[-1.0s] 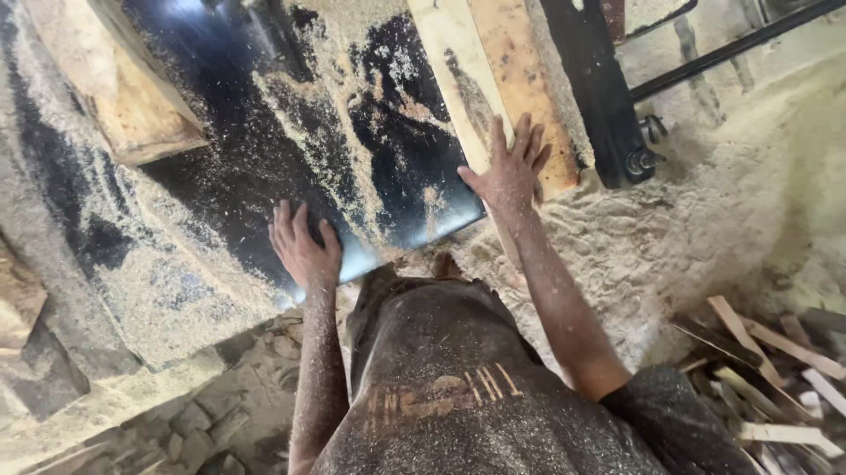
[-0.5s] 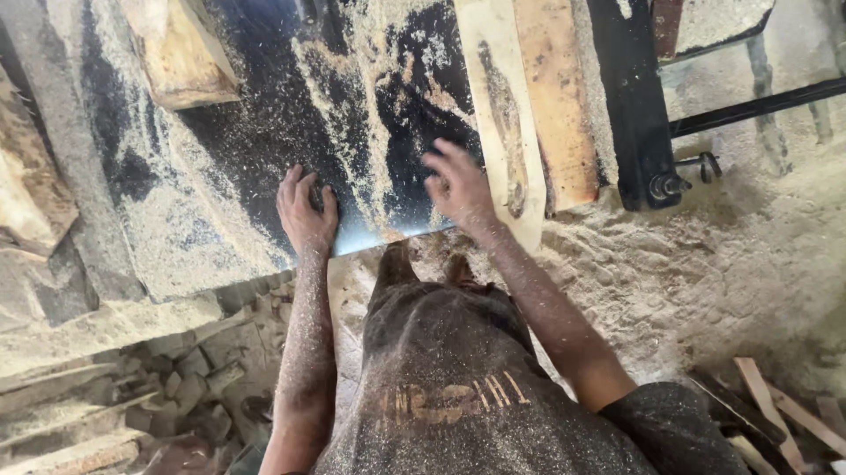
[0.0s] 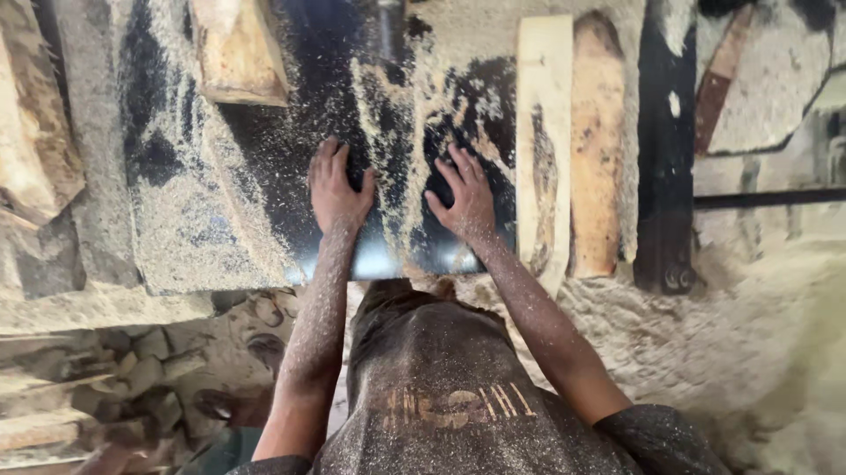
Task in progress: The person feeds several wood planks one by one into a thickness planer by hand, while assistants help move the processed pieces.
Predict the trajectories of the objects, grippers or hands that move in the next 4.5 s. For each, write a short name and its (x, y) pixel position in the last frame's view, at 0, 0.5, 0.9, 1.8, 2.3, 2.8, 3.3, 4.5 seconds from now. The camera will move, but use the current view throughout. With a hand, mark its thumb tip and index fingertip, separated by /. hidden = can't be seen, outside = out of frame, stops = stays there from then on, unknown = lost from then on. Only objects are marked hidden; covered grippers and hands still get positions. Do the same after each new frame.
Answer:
reddish-orange flat plank: hidden outside outside (329, 111) (378, 161) (385, 156) (601, 153) (547, 114)
reddish wood slab with gray bark edge: hidden outside outside (347, 93) (322, 146) (265, 72) outside outside
left hand: (369, 167)/(341, 143) (373, 113)/(357, 97) (370, 84)/(356, 71) (405, 185)/(349, 142) (379, 254)/(345, 212) (234, 18)/(231, 38) (347, 187)/(326, 166) (328, 186)/(309, 171)
right hand: (428, 193)/(439, 161) (417, 20)/outside (387, 1)/(406, 2) (366, 226)/(403, 199) (452, 241)/(480, 208) (439, 234)/(467, 192) (551, 188)/(589, 157) (421, 171)/(425, 168)

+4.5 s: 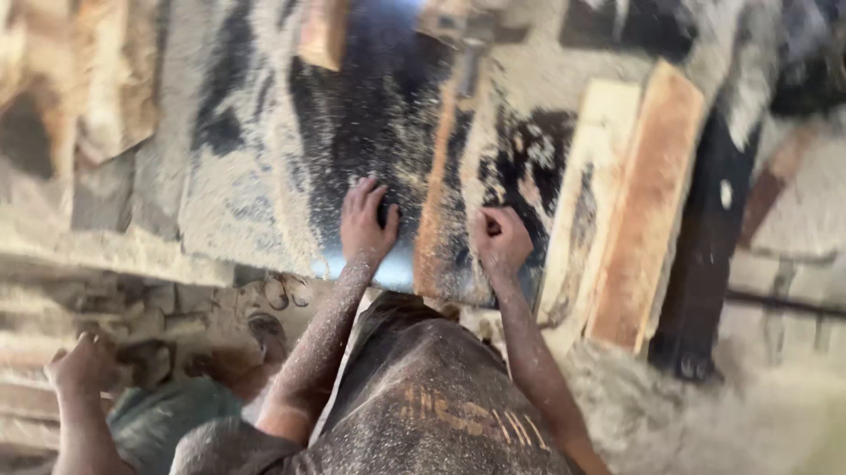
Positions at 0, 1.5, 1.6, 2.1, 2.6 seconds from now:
thick yellowish wood block: hidden (499, 67) (482, 41) (475, 37) (459, 151)
left hand: (390, 202)/(376, 184) (500, 97)/(457, 33) (497, 102)/(450, 40) (497, 128)/(446, 62) (450, 246)/(406, 180)
right hand: (481, 211)/(484, 210) (480, 89)/(476, 81) (483, 97)/(486, 97) (487, 111)/(487, 112) (425, 241)/(462, 203)

